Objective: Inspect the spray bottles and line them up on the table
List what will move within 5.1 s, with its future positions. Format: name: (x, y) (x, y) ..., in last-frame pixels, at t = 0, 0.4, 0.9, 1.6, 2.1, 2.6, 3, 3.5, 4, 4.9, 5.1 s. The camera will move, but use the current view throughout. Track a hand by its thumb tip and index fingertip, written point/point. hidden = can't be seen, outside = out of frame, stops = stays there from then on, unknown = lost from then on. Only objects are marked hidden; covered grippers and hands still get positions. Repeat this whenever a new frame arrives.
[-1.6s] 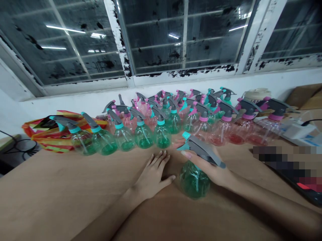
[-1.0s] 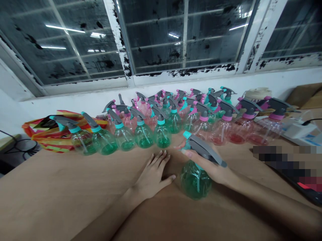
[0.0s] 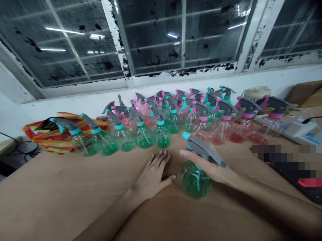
green spray bottle: (196, 173) (197, 174) (196, 178) (195, 181) (192, 161) (183, 139) (181, 134) (181, 131) stops
pink spray bottle: (201, 126) (201, 126) (201, 126) (201, 126) (201, 126) (201, 126) (201, 126) (201, 126) (200, 129) (197, 202) (192, 229)
right hand: (184, 153)/(188, 158) (183, 156)/(179, 147) (188, 164)/(185, 148) (197, 181)/(198, 159) (194, 161)/(196, 147) (181, 135)/(188, 128) (180, 130)/(185, 126) (194, 126)/(199, 123) (195, 123)/(205, 119) (184, 199)/(197, 181) (189, 190)/(191, 165)

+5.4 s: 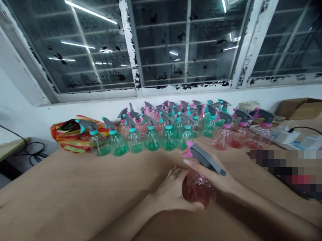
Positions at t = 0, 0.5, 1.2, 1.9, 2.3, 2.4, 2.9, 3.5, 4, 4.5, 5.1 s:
pink spray bottle: (200, 183) (202, 162) (204, 156) (207, 158) (206, 159) stops
left hand: (203, 211)/(197, 168) (179, 178)/(175, 158) (181, 177)/(177, 158) stops
right hand: (188, 162)/(185, 155) (192, 145)/(189, 147) (190, 147)/(191, 148) (193, 152)/(190, 147) (193, 152)/(190, 149) (193, 152)/(193, 152) (194, 152)/(188, 145) (193, 151)/(191, 148) (194, 150)/(192, 148) (193, 152)/(188, 139) (193, 150)/(193, 152)

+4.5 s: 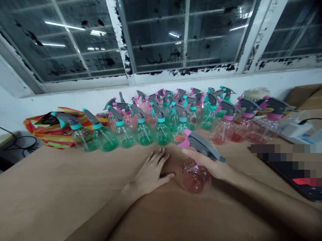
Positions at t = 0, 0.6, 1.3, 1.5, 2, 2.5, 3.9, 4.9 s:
pink spray bottle: (196, 171) (196, 171) (196, 171) (196, 171) (198, 172) (197, 174) (210, 139) (201, 125)
right hand: (185, 152)/(180, 136) (185, 149)/(185, 152) unknown

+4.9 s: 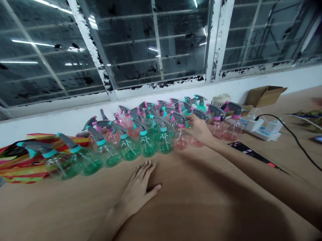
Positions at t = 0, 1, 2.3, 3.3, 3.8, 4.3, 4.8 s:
pink spray bottle: (196, 133) (202, 150) (158, 188) (158, 179) (161, 178) (164, 177) (165, 174)
right hand: (181, 129)/(185, 119) (199, 144)/(206, 137) (156, 160)/(154, 160) (157, 162)/(152, 153) (158, 160)/(157, 154) (161, 156)/(163, 158) (161, 157)/(157, 148)

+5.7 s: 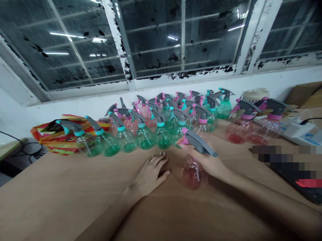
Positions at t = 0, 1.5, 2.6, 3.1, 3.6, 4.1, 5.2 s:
pink spray bottle: (193, 167) (194, 167) (195, 170) (190, 169) (214, 162) (226, 134) (219, 129)
right hand: (182, 148)/(182, 145) (183, 147)/(181, 144) (182, 149)/(184, 150) (183, 157)/(182, 146) (212, 161)/(217, 152) (223, 128)/(228, 125) unknown

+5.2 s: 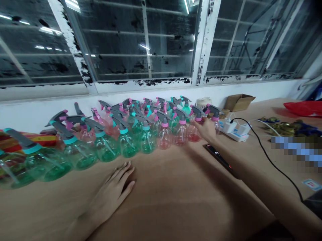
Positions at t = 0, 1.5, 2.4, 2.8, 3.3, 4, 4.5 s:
pink spray bottle: hidden (131, 195) (114, 188) (125, 185) (121, 183) (128, 181) (127, 182)

